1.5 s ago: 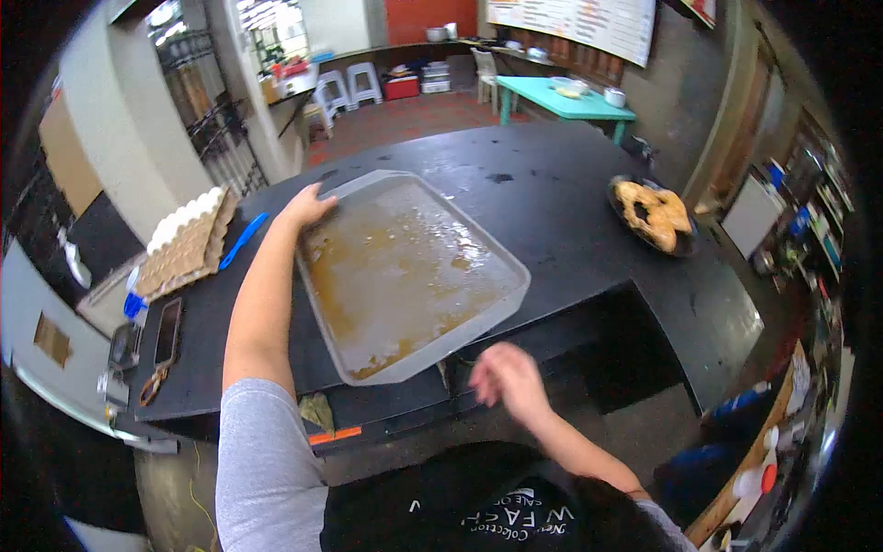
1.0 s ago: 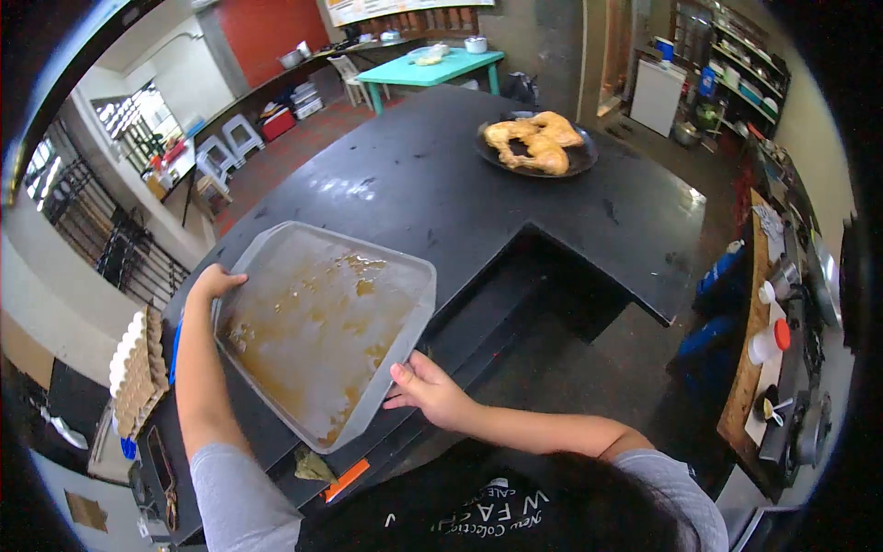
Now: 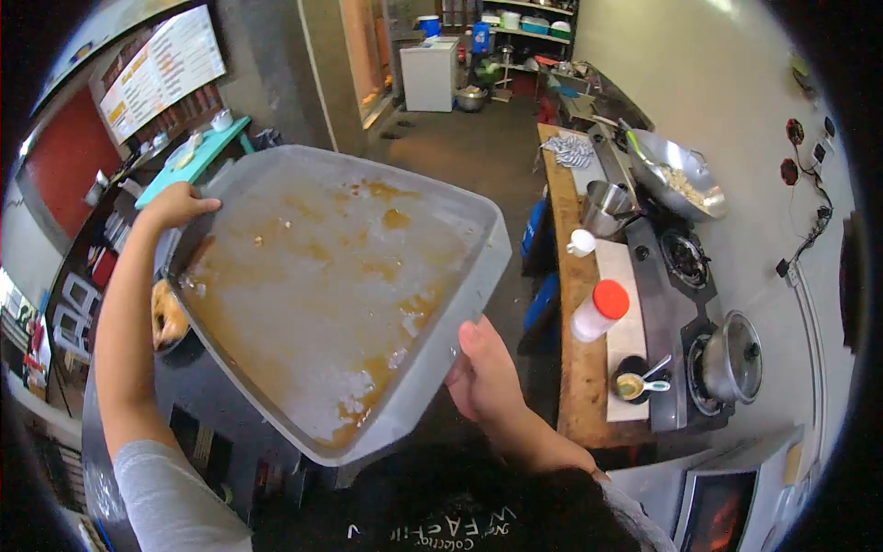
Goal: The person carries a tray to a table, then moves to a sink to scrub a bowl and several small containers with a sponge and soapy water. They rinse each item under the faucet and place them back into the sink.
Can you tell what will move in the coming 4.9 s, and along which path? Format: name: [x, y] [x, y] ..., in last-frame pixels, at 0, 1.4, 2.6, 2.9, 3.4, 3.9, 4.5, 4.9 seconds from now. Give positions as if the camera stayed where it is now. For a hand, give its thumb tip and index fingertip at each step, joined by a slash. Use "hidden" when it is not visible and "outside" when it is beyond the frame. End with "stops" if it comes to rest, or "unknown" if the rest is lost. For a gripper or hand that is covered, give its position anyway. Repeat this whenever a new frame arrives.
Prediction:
greasy gray baking tray: [331, 290] [475, 122] [453, 72] [437, 63] [423, 53] [423, 42] [411, 47] [412, 42]
left hand: [216, 204]/[191, 210] [428, 87]/[426, 99] [421, 52]/[421, 58] [412, 46]/[413, 51] [400, 38]/[402, 42] [410, 37]/[410, 40] stops
right hand: [463, 322]/[437, 295] [524, 88]/[519, 93] [481, 49]/[479, 52] [460, 39]/[458, 42] [443, 35]/[442, 38] [432, 24]/[431, 26] [414, 26]/[414, 28] [442, 40]/[444, 39]

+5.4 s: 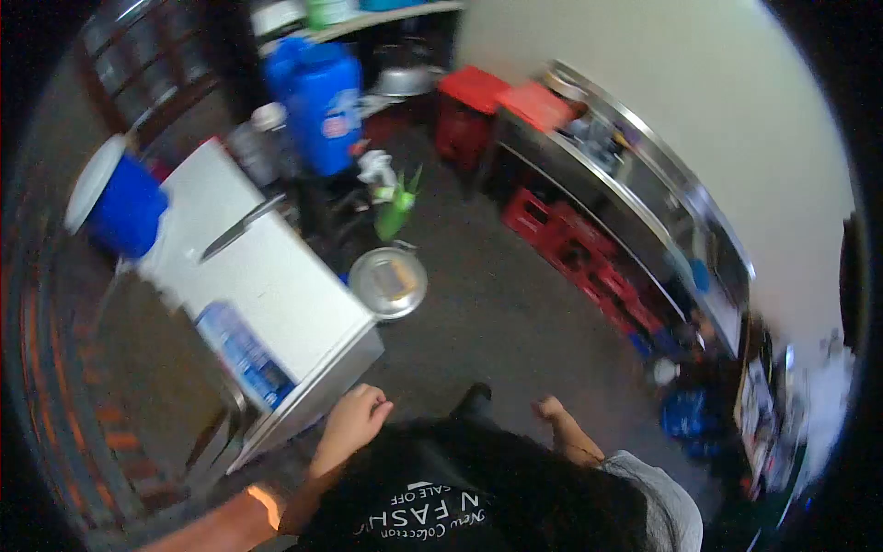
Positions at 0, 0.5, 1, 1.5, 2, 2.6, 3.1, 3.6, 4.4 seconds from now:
metal soap bowl: hidden [661, 236] [661, 236] [661, 236] [661, 236] [661, 236] [658, 233] [655, 212] [646, 221]
yellow-green sponge: hidden hidden [650, 239] [650, 239] [650, 239] [650, 239] [650, 239] [650, 239] [638, 223]
left hand: [390, 408]/[381, 403] [548, 307]/[537, 298] [610, 223]/[605, 220] [666, 195]/[670, 188] [681, 204]/[679, 204] [682, 202]/[680, 199] [661, 205]/[660, 208] [658, 210]/[656, 215] [636, 218]/[632, 217]
right hand: [533, 408]/[535, 408] [594, 448]/[593, 448] [642, 328]/[644, 323] [692, 233]/[692, 230] [681, 201]/[685, 195] [667, 186]/[667, 182] [662, 244]/[664, 241] [647, 222]/[648, 219] [652, 215]/[649, 215]

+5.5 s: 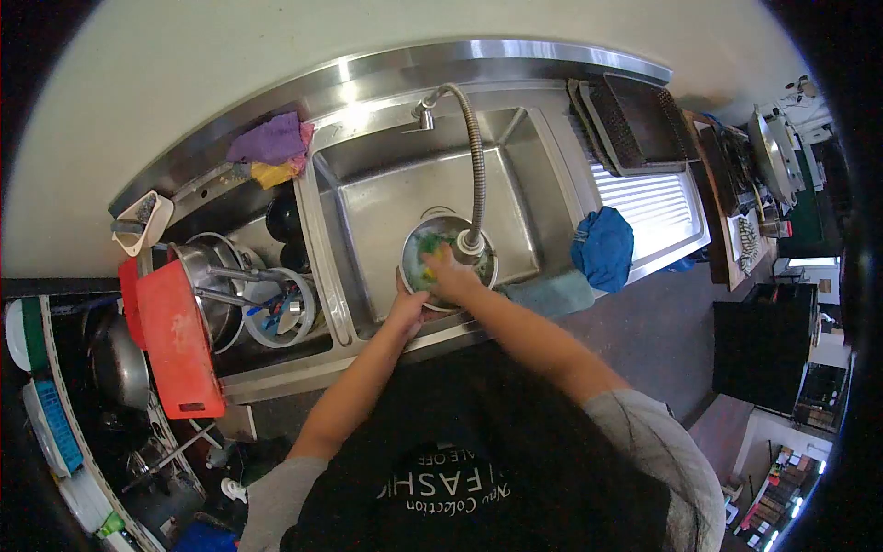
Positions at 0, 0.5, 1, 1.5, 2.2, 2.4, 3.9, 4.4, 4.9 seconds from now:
right hand: [431, 275]/[431, 256] [430, 257]/[442, 239] [430, 262]/[431, 257] [448, 272]/[446, 250] [440, 258]/[446, 237] [439, 287]/[434, 263] [440, 280]/[448, 256] [435, 260]/[439, 250] [441, 278]/[436, 257]

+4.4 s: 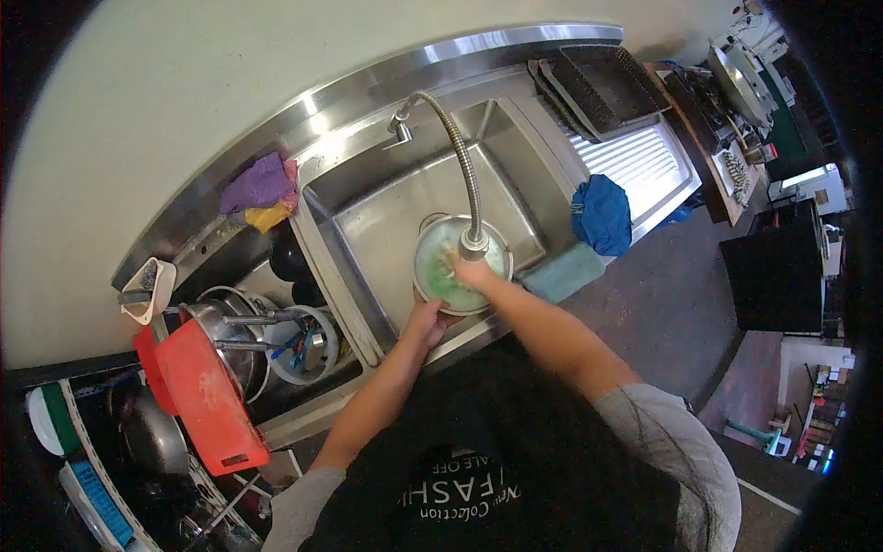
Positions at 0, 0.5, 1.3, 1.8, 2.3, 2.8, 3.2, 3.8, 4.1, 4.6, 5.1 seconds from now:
metal soap bowl: [462, 265] [463, 262] [536, 221] [592, 211] [619, 207] stops
yellow-green sponge: [448, 262] [450, 262] [518, 213] [571, 197] [605, 206] [614, 184] [607, 197] [612, 185] [607, 203] stops
left hand: [447, 301]/[430, 277] [448, 300]/[431, 275] [524, 257]/[501, 231] [583, 241]/[546, 219] [610, 230]/[589, 209] [614, 231]/[587, 208] [611, 232]/[585, 212] [555, 288]/[546, 266] [546, 292]/[535, 272] [460, 258]/[459, 253] [369, 309]/[369, 301]
right hand: [443, 264]/[445, 254] [453, 279]/[444, 261] [522, 243]/[517, 224] [575, 203]/[571, 197] [612, 220]/[606, 212] [616, 191]/[614, 181] [616, 221]/[605, 206] [611, 196]/[615, 187] [615, 224]/[605, 208] [613, 200]/[616, 186] [608, 210]/[607, 192]

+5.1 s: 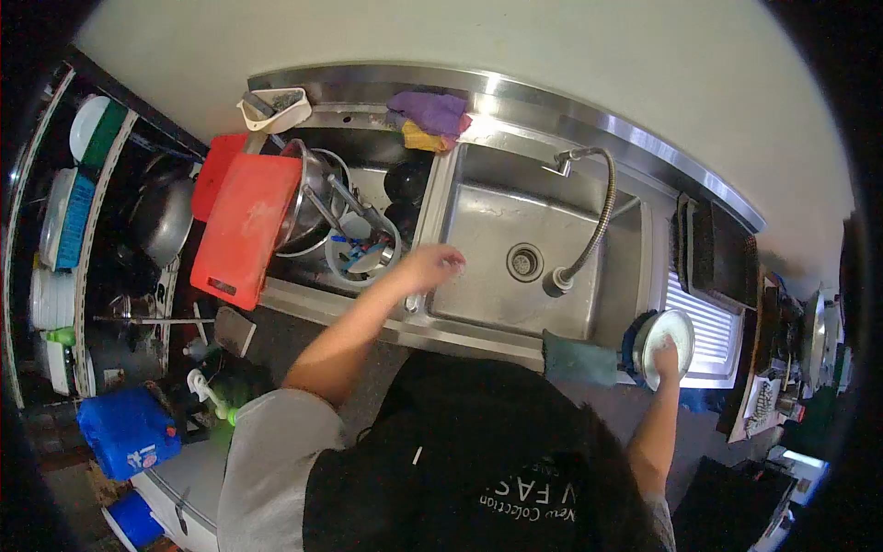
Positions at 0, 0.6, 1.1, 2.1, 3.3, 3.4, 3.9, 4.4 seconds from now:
black bowl: [404, 184] [406, 184] [407, 185] [399, 127] [521, 248] stops
small black cup: hidden hidden hidden hidden [409, 208] [408, 210] [404, 216] [464, 186]
small black cup: hidden hidden hidden [405, 211] [405, 211] [405, 211] [405, 212] [437, 179]
left hand: [453, 263]/[457, 259] [390, 157]/[383, 160] [392, 192]/[387, 196] [392, 142]/[379, 142] [474, 199]/[475, 198] [439, 167]/[441, 166] [399, 203]/[397, 204] [425, 177]/[425, 166]
right hand: [656, 346]/[665, 333] [653, 307]/[654, 306] [607, 319]/[608, 320] [533, 285]/[529, 281] [538, 295]/[540, 289] [532, 289]/[533, 285] [539, 279]/[534, 281] [522, 296]/[524, 277]

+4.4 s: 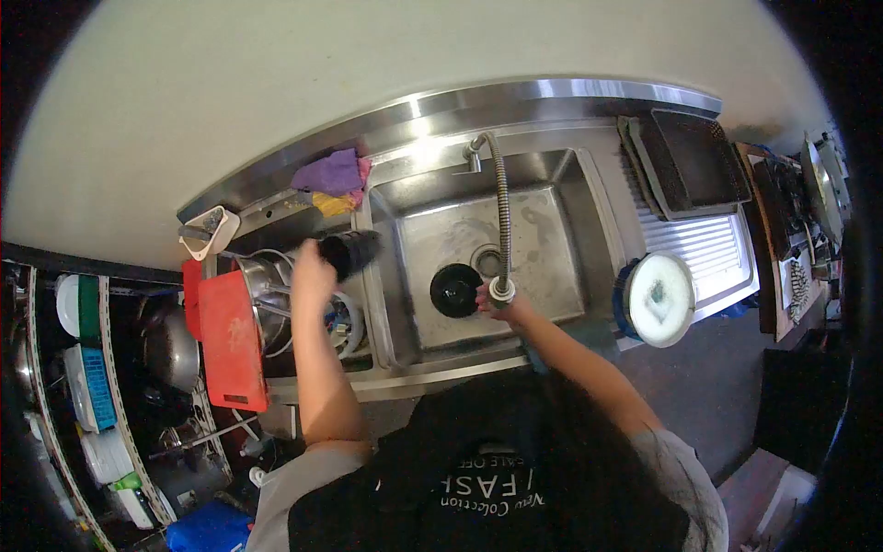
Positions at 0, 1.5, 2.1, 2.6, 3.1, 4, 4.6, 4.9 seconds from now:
small black cup: [366, 247] [529, 304] [542, 288] stops
small black cup: [352, 251] [499, 307] [494, 309] [504, 307] [552, 242] [544, 260] stops
small black cup: [335, 257] [493, 315] [484, 295] [485, 307] [499, 308] [472, 317] stops
left hand: [324, 262]/[323, 248] [513, 311]/[493, 283] [497, 300]/[478, 276] [483, 292]/[479, 299] [505, 321]/[495, 294] [478, 321]/[462, 299] [482, 308]/[478, 289] [465, 213]/[462, 199]
right hand: [485, 309]/[481, 290] [535, 317]/[538, 289] [545, 292]/[548, 276] [515, 322]/[514, 289] [546, 258]/[559, 255] [814, 289]/[820, 245] [744, 541]/[772, 513] unknown

